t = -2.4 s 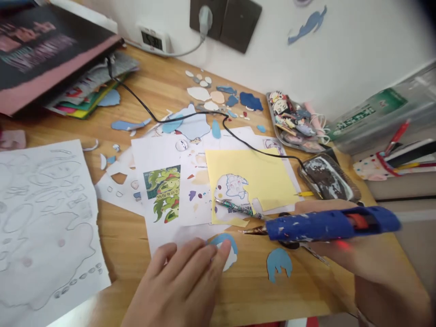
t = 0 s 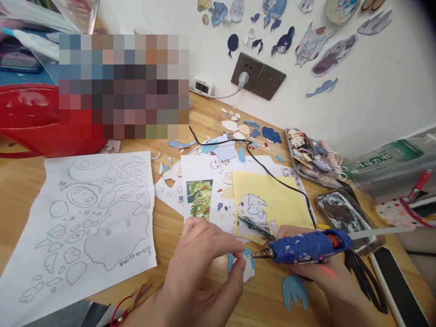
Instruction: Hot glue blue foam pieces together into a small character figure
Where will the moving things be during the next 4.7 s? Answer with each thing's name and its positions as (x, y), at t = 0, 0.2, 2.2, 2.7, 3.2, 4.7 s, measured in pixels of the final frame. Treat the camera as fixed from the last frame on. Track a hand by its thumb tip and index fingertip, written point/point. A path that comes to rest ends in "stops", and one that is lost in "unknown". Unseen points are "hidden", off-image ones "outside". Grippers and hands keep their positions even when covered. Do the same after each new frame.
blue hot glue gun: (310, 247) (312, 246) (323, 241) (323, 240) (314, 244) (340, 235)
left hand: (234, 257)/(250, 256) (233, 255)/(250, 254) (229, 250)/(245, 247) (223, 250)/(239, 248) (225, 251)/(233, 233) (226, 257)/(241, 267)
right hand: (282, 257)/(285, 258) (283, 256)/(285, 257) (295, 252)/(293, 251) (295, 251)/(291, 245) (291, 256)/(286, 250) (309, 247)/(316, 250)

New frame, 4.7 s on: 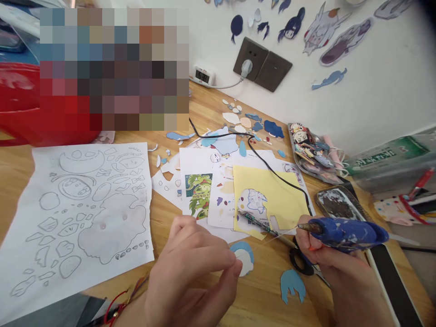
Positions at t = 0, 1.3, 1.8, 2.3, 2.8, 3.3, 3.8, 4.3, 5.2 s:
blue hot glue gun: (344, 233) (353, 231) (354, 232) (358, 234) (338, 218) (344, 220) (347, 225) (342, 231) (344, 234)
left hand: (226, 254)/(243, 266) (212, 267)/(228, 275) (224, 255)/(225, 277) (212, 251)/(196, 290) (220, 249)/(203, 281) (211, 244)/(208, 261) (218, 229)/(227, 218) (232, 218)/(240, 195) (247, 223)/(249, 211)
right hand: (310, 243)/(317, 247) (317, 247)/(325, 247) (319, 247)/(324, 248) (320, 247)/(327, 248) (339, 267)/(316, 225) (340, 277)/(313, 228) (341, 287)/(319, 248) (336, 292)/(310, 254) (336, 295)/(309, 254)

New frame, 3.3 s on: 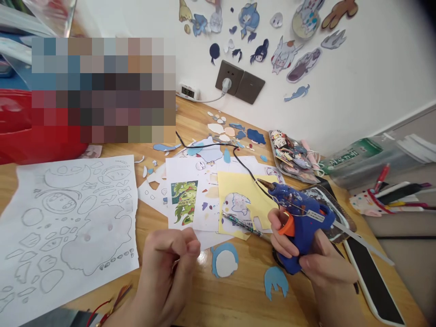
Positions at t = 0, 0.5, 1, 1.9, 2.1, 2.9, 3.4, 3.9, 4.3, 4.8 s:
blue hot glue gun: (304, 212) (306, 216) (304, 222) (305, 224) (305, 222) (299, 217) (295, 213) (298, 215) (290, 204) (292, 202)
left hand: (190, 243)/(184, 256) (198, 230)/(206, 219) (208, 217)/(215, 197) (221, 221)/(224, 211) (227, 226)/(225, 215) (222, 213)/(212, 206) (211, 204)/(203, 192) (223, 212)/(220, 208) (218, 214)/(225, 206) (235, 232)/(222, 233)
right hand: (303, 261)/(282, 222) (302, 270)/(287, 239) (300, 275)/(281, 245) (301, 278)/(280, 246) (301, 278)/(282, 247) (310, 276)/(277, 231) (319, 278)/(290, 230) (305, 258)/(289, 239) (288, 235)/(284, 221) (289, 232)/(285, 217)

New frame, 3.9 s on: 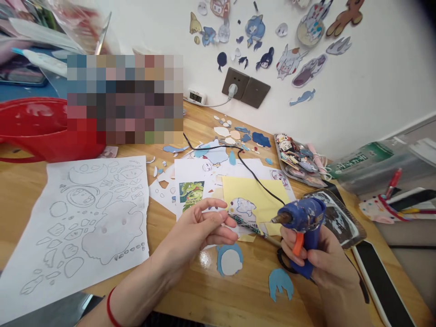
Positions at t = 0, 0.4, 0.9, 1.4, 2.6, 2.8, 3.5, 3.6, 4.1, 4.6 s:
blue hot glue gun: (303, 216) (296, 206) (297, 204) (292, 209) (305, 201) (303, 200) (298, 199) stops
left hand: (229, 211)/(227, 207) (224, 213)/(231, 206) (241, 229)/(228, 230) (236, 215)/(230, 218) (231, 177)/(235, 176) (246, 187)/(236, 189) (233, 192)/(233, 191) (233, 190)/(231, 193) (230, 192)/(232, 185) (231, 198)/(229, 193)
right hand: (311, 258)/(294, 239) (293, 236)/(289, 222) (294, 233)/(291, 218) (293, 240)/(288, 222) (305, 233)/(299, 213) (306, 233)/(299, 215) (297, 229)/(291, 212) stops

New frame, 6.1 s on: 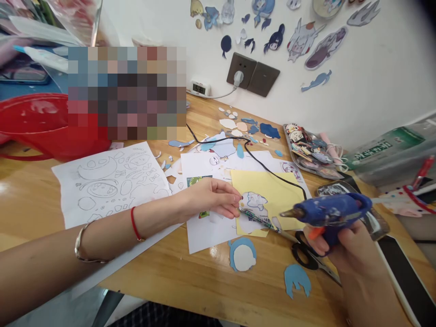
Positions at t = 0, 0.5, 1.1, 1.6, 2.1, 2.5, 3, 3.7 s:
blue hot glue gun: (332, 211) (310, 200) (309, 198) (308, 199) (311, 198) (312, 198) (317, 196) (319, 196)
left hand: (244, 201)/(242, 201) (245, 200)/(249, 202) (248, 209)/(245, 209) (250, 212)/(254, 204) (249, 210)/(235, 201) (248, 210)/(246, 186) (247, 209)/(242, 203) (243, 205)/(250, 184)
right hand: (341, 232)/(317, 225) (312, 215)/(304, 210) (313, 214)/(303, 210) (312, 214)/(303, 211) (316, 214)/(304, 209) (318, 214)/(304, 210) (321, 210)/(311, 205) (324, 211)/(313, 207)

